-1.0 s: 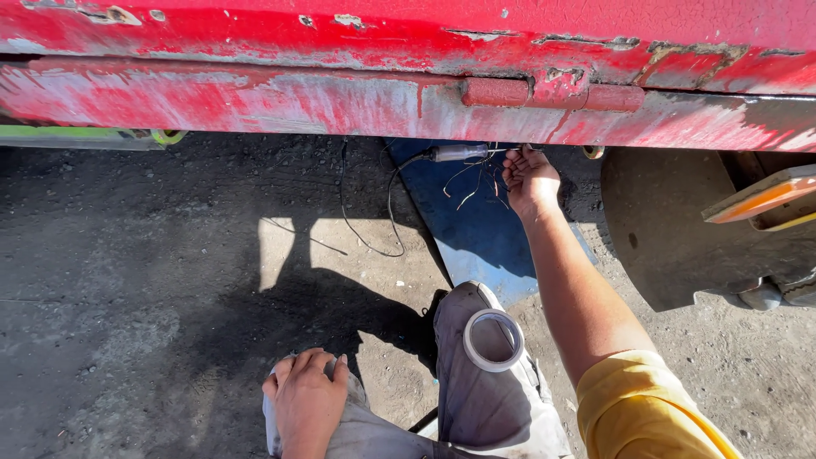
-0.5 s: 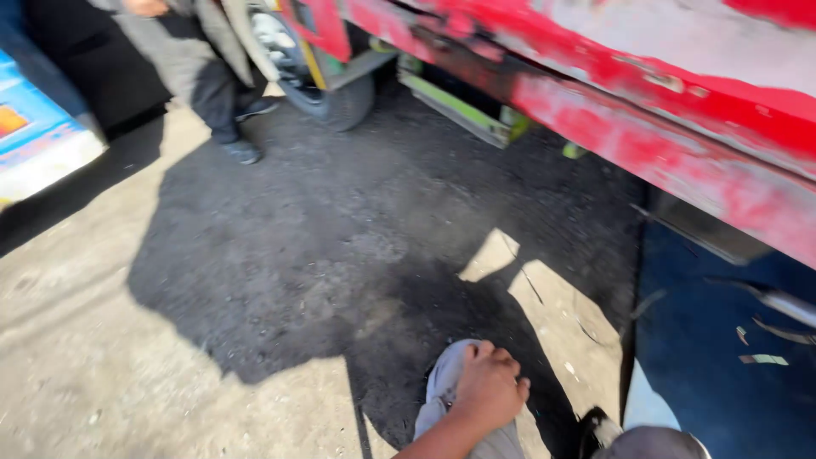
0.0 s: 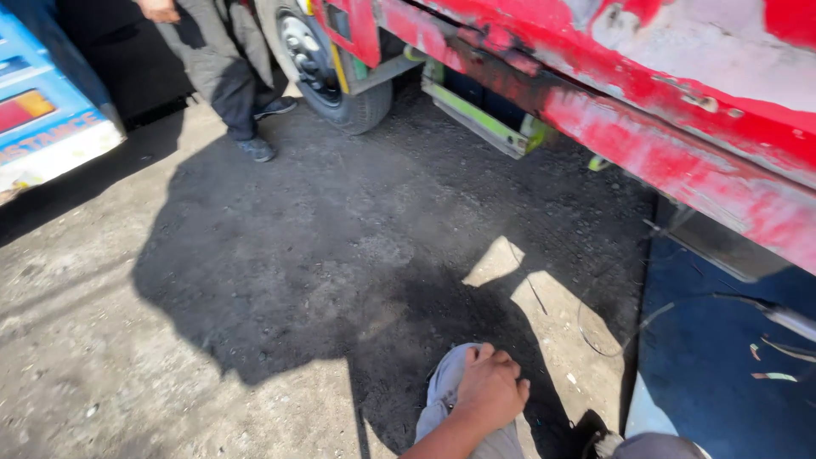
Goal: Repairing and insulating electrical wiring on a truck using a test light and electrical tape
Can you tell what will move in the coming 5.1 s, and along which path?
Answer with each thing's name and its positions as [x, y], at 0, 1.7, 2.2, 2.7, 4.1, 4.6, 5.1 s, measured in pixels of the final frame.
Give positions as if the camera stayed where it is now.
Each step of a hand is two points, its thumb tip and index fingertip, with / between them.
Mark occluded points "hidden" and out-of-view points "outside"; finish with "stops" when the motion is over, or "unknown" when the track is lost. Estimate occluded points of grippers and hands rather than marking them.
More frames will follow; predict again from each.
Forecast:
clear-handled test light: [791, 321] [779, 307] [773, 305] [716, 312] [741, 347] [737, 346] [764, 369]
bundle of thin electrical wires: [787, 353] [802, 350] [783, 347] [750, 361] [771, 385] hidden hidden

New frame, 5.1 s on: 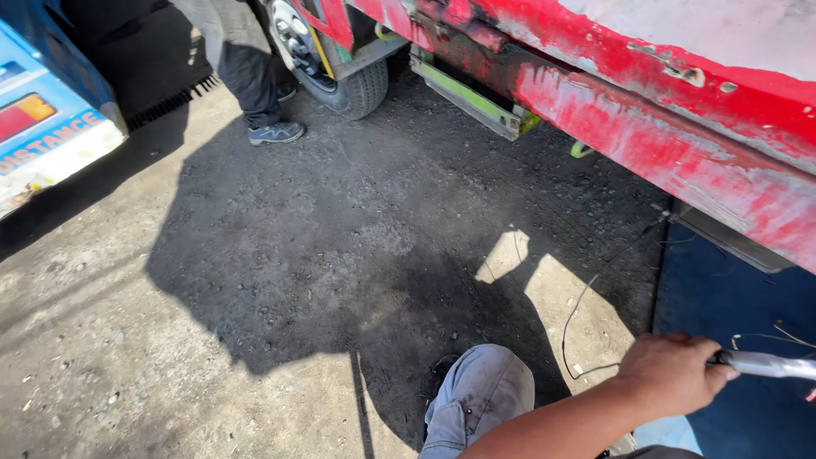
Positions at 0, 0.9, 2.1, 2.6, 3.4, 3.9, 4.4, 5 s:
clear-handled test light: [769, 366] [731, 335] [718, 330] [701, 324] [541, 296] [552, 341] [679, 424] [668, 443]
bundle of thin electrical wires: hidden [797, 354] [791, 346] [773, 337] [735, 291] stops
left hand: [727, 368]/[704, 360] [676, 343]/[667, 316] [665, 342]/[659, 317] [652, 339]/[646, 316] [521, 316]/[520, 315] [539, 357]/[537, 333] [460, 365]/[457, 346] [501, 386]/[502, 372]

